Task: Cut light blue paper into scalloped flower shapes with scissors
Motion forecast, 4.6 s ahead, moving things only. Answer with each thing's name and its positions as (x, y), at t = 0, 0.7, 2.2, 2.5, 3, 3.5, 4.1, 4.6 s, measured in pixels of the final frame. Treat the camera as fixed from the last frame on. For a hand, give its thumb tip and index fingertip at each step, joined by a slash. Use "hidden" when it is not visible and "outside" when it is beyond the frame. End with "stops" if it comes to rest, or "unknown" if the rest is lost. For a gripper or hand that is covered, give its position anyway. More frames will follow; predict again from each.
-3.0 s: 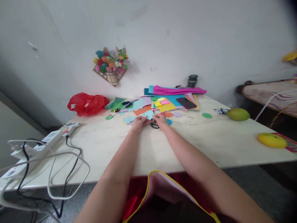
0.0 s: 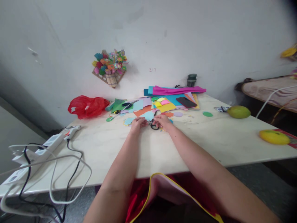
light blue scalloped paper flower: (148, 116) (147, 119) (141, 117) (135, 114) (136, 115) (136, 114) (134, 113) (138, 115)
black-handled scissors: (153, 126) (153, 126) (153, 126) (150, 124) (149, 124) (150, 124) (150, 121) (148, 117)
left hand: (146, 119)/(145, 119) (146, 119)/(143, 120) (138, 115)/(134, 119) (134, 115)/(131, 119) (135, 116)/(133, 118) (136, 114)/(133, 118) (135, 113)/(132, 118) (139, 115)/(136, 118)
right hand: (153, 118)/(153, 119) (151, 121)/(152, 123) (153, 120)/(152, 119) (155, 123)/(155, 120) (155, 125)/(153, 121) (155, 126)/(152, 122) (156, 124)/(152, 121) (146, 121)/(148, 120)

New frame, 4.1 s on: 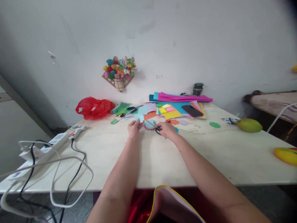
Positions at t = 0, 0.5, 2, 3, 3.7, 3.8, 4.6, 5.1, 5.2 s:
light blue scalloped paper flower: (139, 118) (144, 120) (151, 123) stops
black-handled scissors: (155, 128) (154, 124) (160, 120) (160, 121) (163, 119) stops
left hand: (140, 118)/(137, 122) (144, 120)/(141, 123) (154, 126)/(153, 128) (153, 125)/(152, 125) (154, 126)/(153, 127) stops
right hand: (160, 131)/(156, 127) (151, 127)/(152, 126) (155, 125)/(158, 121) (155, 126)/(157, 121) (157, 122)/(159, 118) (157, 122)/(160, 118) stops

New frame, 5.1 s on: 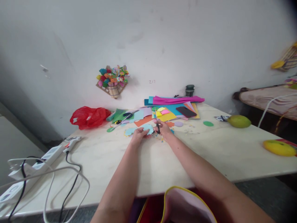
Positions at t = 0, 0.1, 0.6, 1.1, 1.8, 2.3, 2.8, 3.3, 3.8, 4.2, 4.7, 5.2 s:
black-handled scissors: (157, 124) (158, 124) (158, 125) (157, 125) (158, 125) (157, 125) (157, 125) (156, 125) (156, 127) (156, 127) (153, 129) (152, 131)
left hand: (150, 130)/(149, 132) (150, 130)/(149, 132) (148, 127)/(148, 128) (148, 128)/(148, 128) (149, 128)/(148, 129) (147, 128)/(147, 128) (149, 130)/(149, 129) (151, 133)/(150, 134) (150, 130)/(150, 132) (150, 130)/(149, 131) (145, 127)/(144, 128) (144, 127)/(143, 127)
right hand: (153, 128)/(155, 123) (154, 128)/(155, 123) (153, 127)/(155, 123) (152, 128)/(155, 123) (153, 128)/(155, 123) (152, 128)/(155, 124) (153, 129)/(155, 124) (152, 130)/(154, 125) (151, 130)/(154, 125) (151, 131)/(153, 126) (149, 131)/(150, 132) (149, 134)/(150, 134)

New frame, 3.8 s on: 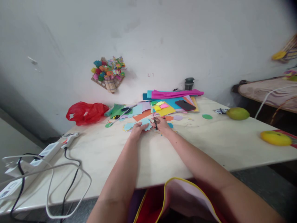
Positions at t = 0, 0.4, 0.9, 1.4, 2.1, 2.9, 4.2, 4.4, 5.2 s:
black-handled scissors: (155, 121) (154, 121) (152, 124) (151, 125) stops
left hand: (149, 124)/(148, 126) (148, 124)/(147, 125) (144, 121)/(143, 122) (143, 121)/(141, 121) (143, 121)/(142, 122) (143, 121)/(142, 121) stops
right hand: (150, 124)/(153, 119) (150, 125)/(152, 120) (148, 125)/(149, 126) (148, 128)/(148, 128) stops

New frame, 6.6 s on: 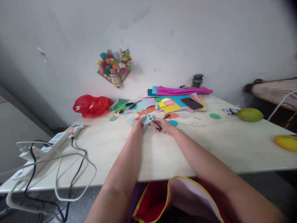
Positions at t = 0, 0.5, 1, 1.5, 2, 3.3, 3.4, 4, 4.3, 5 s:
black-handled scissors: (155, 123) (156, 120) (159, 116) stops
left hand: (147, 116)/(146, 117) (148, 117)/(147, 117) (149, 117)/(148, 120) (152, 117)/(151, 121) (153, 120)/(150, 121) (153, 120)/(151, 121) (153, 120)/(152, 121) (153, 120)/(152, 119) (153, 120)/(153, 120) (154, 121)/(152, 121)
right hand: (152, 125)/(153, 125) (152, 122)/(155, 124) (155, 120)/(156, 117) (155, 121)/(157, 116) (156, 120)/(158, 115) (156, 120)/(157, 116) (156, 120)/(157, 115) (157, 120)/(157, 115) (157, 118)/(159, 114) (156, 119)/(157, 115)

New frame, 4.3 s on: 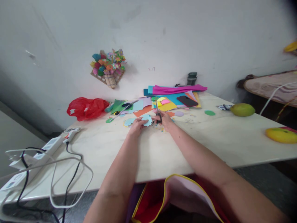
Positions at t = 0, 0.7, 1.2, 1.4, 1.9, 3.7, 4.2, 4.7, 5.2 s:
black-handled scissors: (157, 114) (156, 115) (154, 116) (151, 120) hidden hidden (152, 118) (155, 115) (154, 116)
left hand: (149, 120)/(149, 120) (150, 121)/(149, 121) (146, 117)/(145, 117) (144, 117)/(143, 116) (143, 116)/(141, 116) (144, 116)/(142, 116) (145, 117)/(143, 116) (150, 121)/(149, 121) (148, 119)/(147, 118)
right hand: (153, 117)/(155, 113) (152, 119)/(153, 115) (150, 120)/(151, 118) (148, 123)/(149, 122) unknown

